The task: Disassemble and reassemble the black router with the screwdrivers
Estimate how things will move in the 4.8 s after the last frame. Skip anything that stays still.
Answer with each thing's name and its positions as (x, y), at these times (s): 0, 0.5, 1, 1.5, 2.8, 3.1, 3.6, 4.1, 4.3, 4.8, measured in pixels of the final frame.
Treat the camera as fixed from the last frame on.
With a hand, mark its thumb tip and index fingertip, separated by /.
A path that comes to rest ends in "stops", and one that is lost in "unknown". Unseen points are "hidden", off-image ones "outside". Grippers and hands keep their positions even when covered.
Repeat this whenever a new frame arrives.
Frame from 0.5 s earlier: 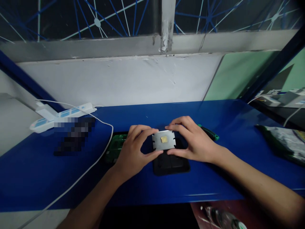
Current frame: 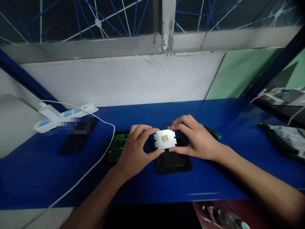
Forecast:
silver metal plate with yellow pad: (165, 139) (165, 143) (168, 146) (165, 143) (166, 139) (165, 140) (166, 145) (162, 147) (162, 145) (162, 141)
left hand: (160, 147)/(159, 132) (163, 148)/(163, 135) (173, 160)/(166, 136) (165, 151)/(163, 135) (160, 146)/(159, 131) (160, 146)/(158, 132) (170, 154)/(163, 133) (172, 160)/(164, 133) (169, 155)/(163, 135) (162, 148)/(157, 135)
right hand: (171, 151)/(170, 130) (169, 161)/(168, 135) (169, 167)/(163, 131) (170, 154)/(168, 133) (173, 149)/(172, 132) (173, 154)/(171, 132) (169, 173)/(163, 130) (164, 164)/(160, 135) (166, 156)/(163, 134) (168, 151)/(165, 131)

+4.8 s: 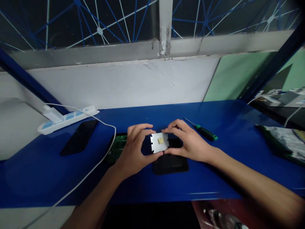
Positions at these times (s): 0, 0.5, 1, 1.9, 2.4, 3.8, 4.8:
silver metal plate with yellow pad: (160, 142) (161, 143) (166, 149) (170, 152) stops
screwdriver with clear and red handle: hidden hidden hidden (180, 128) (186, 115) (185, 125) (185, 126)
left hand: (160, 149)/(155, 136) (159, 151)/(156, 137) (164, 159)/(164, 146) (164, 159)/(165, 147) (163, 170)/(160, 146) (164, 171)/(159, 152) (164, 167)/(160, 154)
right hand: (166, 152)/(163, 132) (169, 153)/(165, 135) (172, 158)/(169, 140) (175, 130)/(173, 123) (184, 118)/(185, 104) (187, 115)/(187, 110) (188, 117)/(187, 112)

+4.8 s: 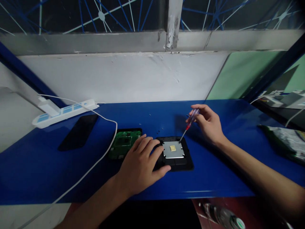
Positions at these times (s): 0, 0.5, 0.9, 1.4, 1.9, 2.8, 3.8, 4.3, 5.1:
left hand: (169, 164)/(165, 150) (185, 154)/(178, 148) (184, 153)/(177, 146) (185, 155)/(180, 146) (185, 155)/(181, 145) (183, 154)/(180, 146) (183, 153)/(179, 145) (182, 153)/(178, 145) (179, 156)/(173, 144)
right hand: (194, 114)/(192, 109) (193, 113)/(193, 106) (191, 113)/(193, 106) (191, 114)/(193, 107) (191, 113)/(193, 107) (190, 113)/(193, 107) (190, 112)/(193, 108) (190, 114)/(192, 107) (191, 124)/(192, 109)

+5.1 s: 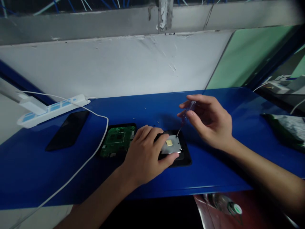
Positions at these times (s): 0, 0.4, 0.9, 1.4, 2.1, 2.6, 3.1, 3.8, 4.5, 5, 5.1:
left hand: (175, 152)/(169, 139) (165, 156)/(161, 146) (169, 163)/(161, 139) (170, 164)/(160, 135) (171, 167)/(161, 136) stops
right hand: (188, 117)/(189, 98) (187, 116)/(189, 98) (188, 118)/(186, 97) (187, 117)/(186, 97) (190, 115)/(183, 96) (182, 120)/(189, 91) (189, 116)/(186, 93) (193, 116)/(188, 88) (189, 117)/(181, 95) (187, 118)/(179, 103) (189, 118)/(180, 99)

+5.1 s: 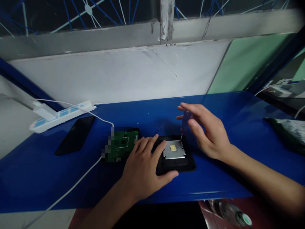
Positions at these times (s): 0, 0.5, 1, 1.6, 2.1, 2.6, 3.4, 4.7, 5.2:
screwdriver with clear and red handle: (184, 124) (185, 125) (186, 126) (186, 123) (186, 123) (187, 126) (184, 125) (173, 122) (174, 122)
right hand: (191, 123)/(182, 106) (184, 126)/(184, 108) (185, 124)/(184, 109) (194, 120)/(185, 101) (194, 120)/(186, 100) (186, 124)/(183, 111) (186, 122)/(182, 105) (177, 123)/(182, 115) (179, 121)/(185, 113)

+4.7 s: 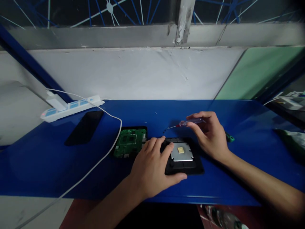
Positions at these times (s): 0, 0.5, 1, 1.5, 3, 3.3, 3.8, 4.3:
screwdriver with clear and red handle: (183, 123) (184, 124) (201, 125) (206, 135) (204, 135) (204, 135) (207, 135) (210, 137)
left hand: (184, 176)/(172, 146) (184, 176)/(172, 146) (181, 170)/(172, 145) (187, 169)/(184, 159) (191, 174)/(186, 156) (192, 176)/(191, 158) stops
right hand: (188, 125)/(193, 118) (190, 123)/(196, 116) (209, 116)/(212, 110) (213, 122)/(211, 117) (208, 122)/(207, 118) (208, 122)/(207, 117) (213, 121)/(213, 116) (216, 129)/(217, 117)

